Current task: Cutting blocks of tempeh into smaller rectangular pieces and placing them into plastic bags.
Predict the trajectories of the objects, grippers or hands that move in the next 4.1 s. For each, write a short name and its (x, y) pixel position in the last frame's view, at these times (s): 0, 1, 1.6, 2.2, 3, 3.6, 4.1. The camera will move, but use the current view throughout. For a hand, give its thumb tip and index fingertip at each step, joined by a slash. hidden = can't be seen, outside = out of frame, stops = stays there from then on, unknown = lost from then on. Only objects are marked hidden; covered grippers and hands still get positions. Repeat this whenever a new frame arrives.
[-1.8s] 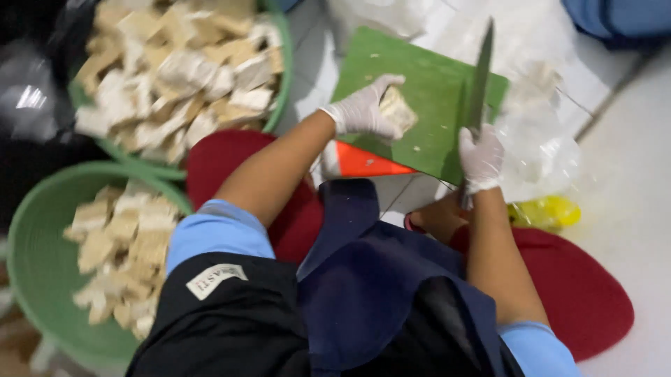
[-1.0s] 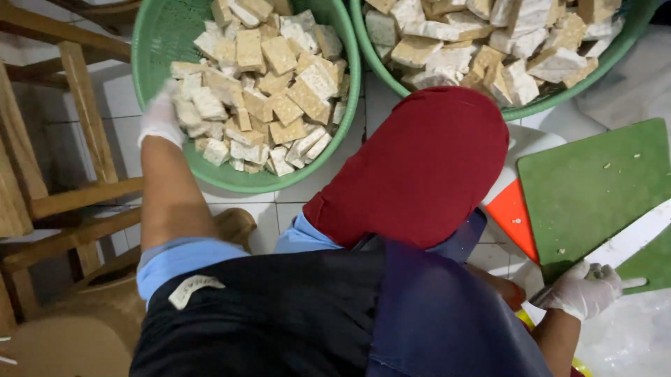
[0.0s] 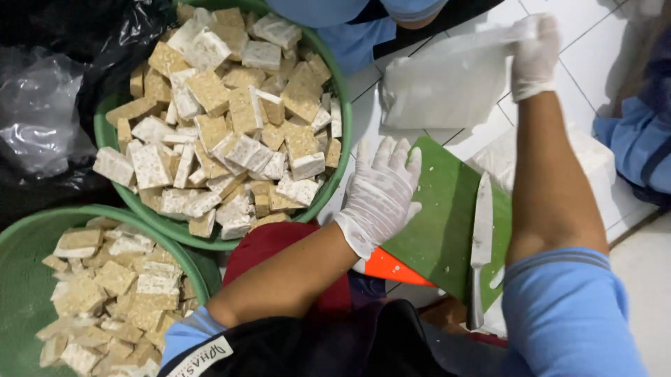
white plastic bag: (446, 82) (452, 276) (446, 264) (454, 260) outside stops
long white tempeh block: hidden hidden (448, 251) (439, 219) outside outside outside
left hand: (419, 208)/(416, 150) (514, 295)/(516, 290) (404, 219)/(436, 197) (412, 210)/(415, 209) outside outside outside/(507, 358)
right hand: (525, 28)/(522, 33) (506, 331)/(521, 338) (454, 295)/(463, 285) (404, 237)/(426, 221) outside outside outside/(571, 347)

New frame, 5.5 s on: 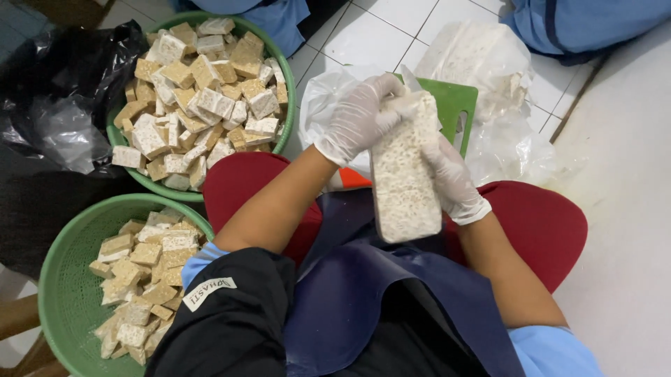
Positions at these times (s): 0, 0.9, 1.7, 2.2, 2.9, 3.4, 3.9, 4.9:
long white tempeh block: (405, 168) (397, 206) (384, 229) (401, 237) (403, 275) (412, 269) (384, 267) (408, 216)
clear plastic wrapper: (405, 168) (397, 206) (384, 226) (401, 237) (403, 271) (413, 266) (384, 261) (414, 204)
left hand: (406, 114)/(407, 94) (421, 209)/(413, 186) (400, 214)/(390, 209) (400, 289)/(400, 254) (343, 315)/(328, 251) (428, 233)/(449, 226) (396, 204)/(410, 215) (403, 182)/(422, 157)
right hand: (413, 136)/(413, 120) (421, 167)/(423, 186) (400, 226)/(397, 204) (425, 263)/(421, 259) (419, 362)/(387, 287) (434, 313)/(410, 290) (417, 295)/(401, 284) (397, 292)/(436, 284)

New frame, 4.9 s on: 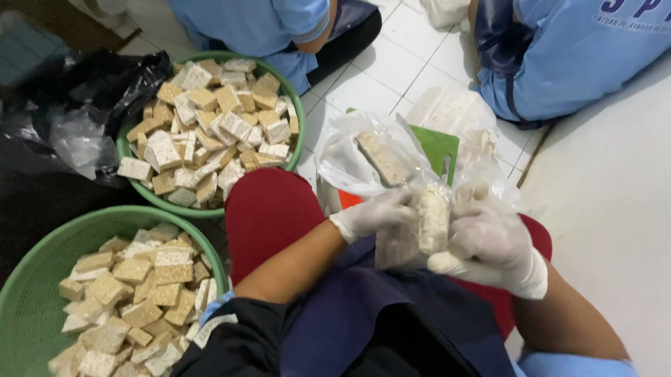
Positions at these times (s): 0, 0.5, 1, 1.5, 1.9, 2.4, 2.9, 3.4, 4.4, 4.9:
long white tempeh block: (416, 225) (348, 216) (343, 181) (356, 184) (360, 198) (374, 206) (335, 211) (347, 217) (302, 116) (289, 95)
clear plastic wrapper: (421, 215) (321, 180) (272, 156) (288, 180) (297, 196) (268, 197) (252, 182) (267, 196) (206, 130) (143, 88)
left hand: (402, 206)/(418, 185) (333, 177)/(349, 180) (311, 133)/(323, 142) (304, 152)/(316, 154) (318, 186)/(319, 185) (308, 188)/(323, 192) (275, 166)/(287, 173) (286, 166)/(302, 173) (313, 151)/(307, 145) (185, 139)/(191, 140)
right hand: (428, 265)/(459, 260) (380, 266)/(428, 232) (404, 197)/(422, 196) (357, 233)/(366, 189) (352, 212)/(360, 160) (364, 232)/(359, 178) (320, 261)/(314, 190) (346, 271)/(331, 195) (303, 104)/(315, 87) (309, 81)/(304, 78)

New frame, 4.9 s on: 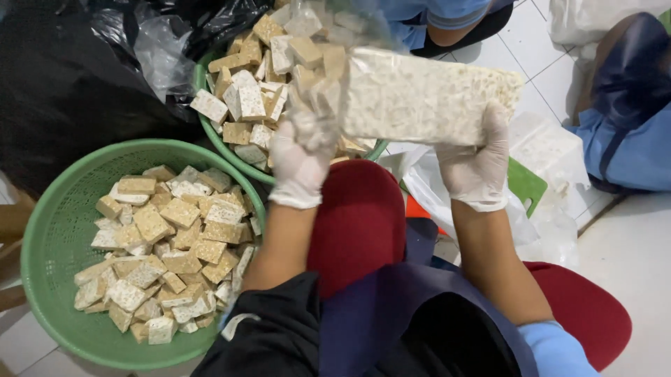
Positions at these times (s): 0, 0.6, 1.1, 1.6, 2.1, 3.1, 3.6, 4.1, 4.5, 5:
white plastic bag: (432, 188) (432, 188) (432, 188) (469, 176) (448, 169) (551, 192) (600, 183) outside outside outside
long white tempeh block: (430, 99) (460, 74) (348, 92) (355, 101) stops
clear plastic wrapper: (327, 68) (168, 99) (405, 143) (592, 262) (598, 277) stops
plastic-wrapped tempeh block: (484, 190) (484, 190) (484, 190) (501, 182) (462, 167) (528, 212) (558, 211) (557, 126) (518, 141) (523, 186)
left hand: (301, 113)/(307, 116) (1, 179)/(33, 201) (374, 150)/(364, 162) (493, 197)/(501, 179) (443, 192)/(444, 179) (550, 201)/(540, 177) (549, 224)/(563, 192) (524, 122)/(527, 103) (511, 141)/(505, 117) (506, 160)/(520, 118)
right hand: (485, 106)/(472, 95) (501, 82)/(486, 67) (404, 133)/(407, 135) (595, 270)/(614, 279) (460, 186)/(466, 181) (553, 197)/(576, 185) (608, 201)/(611, 215) outside outside (520, 184)/(530, 171)

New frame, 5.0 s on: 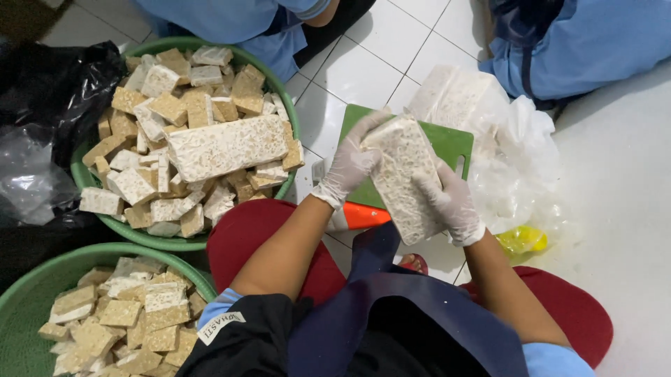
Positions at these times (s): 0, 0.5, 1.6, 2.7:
plastic-wrapped tempeh block: (407, 178) (415, 190) (398, 185) (443, 252)
left hand: (384, 155)/(381, 109) (393, 151)/(404, 126) (415, 162)/(411, 167) (453, 283)/(444, 275)
right hand: (404, 176)/(418, 153) (406, 185)/(423, 164) (446, 141)/(448, 142) (469, 237)/(469, 244)

